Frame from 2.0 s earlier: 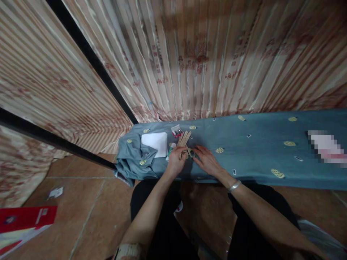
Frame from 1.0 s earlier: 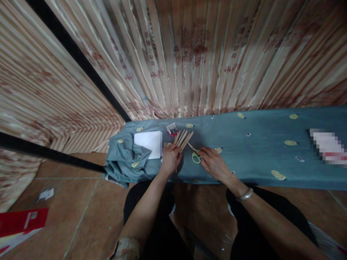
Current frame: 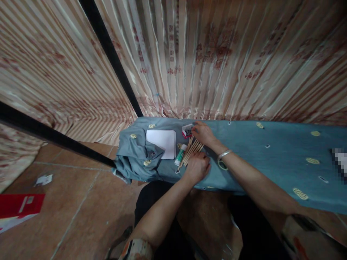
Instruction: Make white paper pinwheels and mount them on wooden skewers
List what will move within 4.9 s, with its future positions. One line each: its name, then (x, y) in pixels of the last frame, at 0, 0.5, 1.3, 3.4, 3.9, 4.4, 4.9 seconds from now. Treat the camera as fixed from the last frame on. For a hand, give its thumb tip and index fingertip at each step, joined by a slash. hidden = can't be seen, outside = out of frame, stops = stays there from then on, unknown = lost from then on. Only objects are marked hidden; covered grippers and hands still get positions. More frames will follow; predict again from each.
left hand: (210, 165)/(208, 163) (210, 166)/(209, 165) (212, 166)/(210, 165) (223, 174)/(223, 172) (218, 176)/(217, 177) stops
right hand: (193, 131)/(191, 133) (190, 133)/(187, 134) (191, 130)/(190, 133) (162, 125)/(163, 126) (168, 117)/(167, 119) (192, 123)/(191, 125) (189, 133)/(188, 134)

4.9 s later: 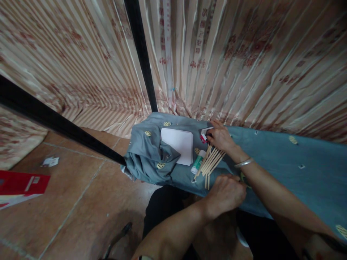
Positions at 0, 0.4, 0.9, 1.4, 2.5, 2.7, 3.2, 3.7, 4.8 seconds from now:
left hand: (243, 191)/(240, 193) (243, 191)/(240, 192) (243, 193)/(239, 195) (243, 194)/(238, 196) (183, 164)/(186, 155) (183, 165)/(186, 156) (181, 157)/(185, 157) (181, 154)/(184, 154) (188, 160)/(190, 163)
right hand: (208, 137)/(206, 137) (208, 136)/(207, 137) (203, 126)/(203, 128) (181, 121)/(179, 125) (258, 176)/(250, 171) (258, 177)/(250, 172) (257, 177)/(248, 173) (254, 176)/(247, 172) (172, 129)/(167, 126)

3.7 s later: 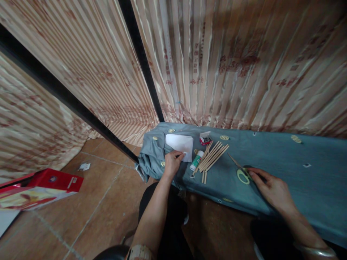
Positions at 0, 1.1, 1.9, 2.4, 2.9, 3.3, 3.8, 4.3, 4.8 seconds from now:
green-handled scissors: (241, 171) (241, 171) (241, 171) (241, 171) (241, 171) (249, 173) (318, 169) (330, 169) (330, 169)
white square paper sheet: (180, 146) (176, 145) (177, 145) (179, 144) (214, 150) (245, 155) (287, 157) (274, 154) (256, 161)
left hand: (183, 154)/(185, 155) (188, 159)/(191, 162) (188, 159)/(190, 162) (187, 157)/(190, 158) (210, 152)/(212, 153) (244, 144)/(243, 145) (267, 163)/(269, 163) (260, 169)/(262, 170) (253, 180)/(256, 181)
right hand: (251, 173)/(246, 171) (176, 134)/(172, 132) (183, 136)/(178, 132) (232, 182)/(226, 166) (267, 198)/(263, 178) (249, 172)/(247, 167) (317, 172)/(326, 164) (306, 168)/(297, 153) (267, 187)/(256, 168)

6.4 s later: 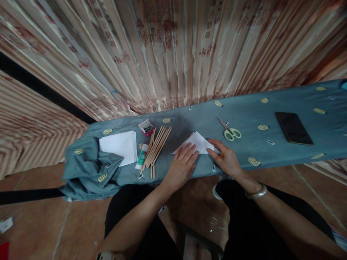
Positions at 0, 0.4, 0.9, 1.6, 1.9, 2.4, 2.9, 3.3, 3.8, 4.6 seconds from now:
white square paper sheet: (196, 144) (194, 144) (194, 145) (194, 145) (194, 145) (195, 146) (195, 147) (197, 145) (196, 142) (190, 151)
left hand: (193, 164)/(198, 152) (200, 172)/(198, 154) (200, 172)/(197, 154) (201, 172)/(196, 154) (200, 171)/(196, 154) (185, 177)/(181, 159) (185, 177)/(181, 160) (184, 174)/(182, 160) (191, 164)/(198, 151) (181, 160)/(184, 161)
right hand: (208, 149)/(207, 141) (207, 147)/(204, 142) (206, 146)/(203, 141) (199, 151)/(202, 138) (204, 151)/(208, 136) (220, 151)/(222, 138) (225, 150)/(220, 140) (213, 148)/(213, 149) (202, 159)/(201, 159) (206, 158)/(196, 152)

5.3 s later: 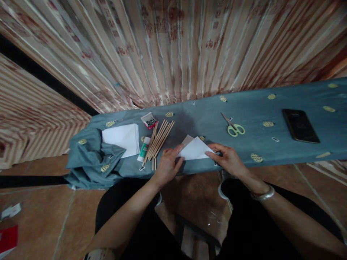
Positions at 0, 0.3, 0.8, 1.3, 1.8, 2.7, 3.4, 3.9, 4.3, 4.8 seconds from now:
left hand: (182, 157)/(184, 145) (180, 156)/(180, 142) (194, 169)/(197, 153) (197, 172)/(195, 154) (197, 171)/(195, 153) (196, 173)/(194, 154) (195, 173)/(194, 154) (189, 173)/(191, 155) (171, 180)/(173, 163) (171, 179)/(172, 164)
right hand: (206, 153)/(205, 151) (204, 150)/(204, 144) (202, 147)/(202, 142) (202, 147)/(202, 142) (202, 147)/(203, 142) (196, 153)/(199, 140) (207, 152)/(209, 139) (215, 152)/(215, 138) (215, 152)/(216, 139) (220, 151)/(216, 139)

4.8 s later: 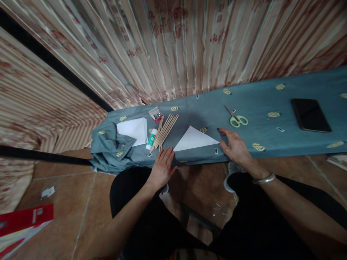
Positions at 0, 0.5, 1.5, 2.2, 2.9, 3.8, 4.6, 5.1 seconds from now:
green-handled scissors: (236, 118) (236, 118) (236, 118) (235, 118) (221, 119) (207, 136) (205, 139) (204, 139)
white square paper sheet: (194, 140) (193, 140) (204, 128) (197, 122) (185, 117) (174, 109) (182, 114) (182, 115)
left hand: (175, 165)/(176, 152) (175, 165)/(176, 151) (194, 129)/(198, 133) (188, 129)/(188, 130) (176, 119)/(175, 118) (168, 114)/(166, 115) (174, 119)/(172, 117) (174, 119)/(173, 118)
right hand: (222, 140)/(219, 130) (208, 138)/(206, 138) (218, 124)/(220, 123) (236, 120)/(237, 115) (221, 122)/(220, 120) (207, 137)/(199, 136) (204, 142)/(197, 139) (203, 144)/(197, 141)

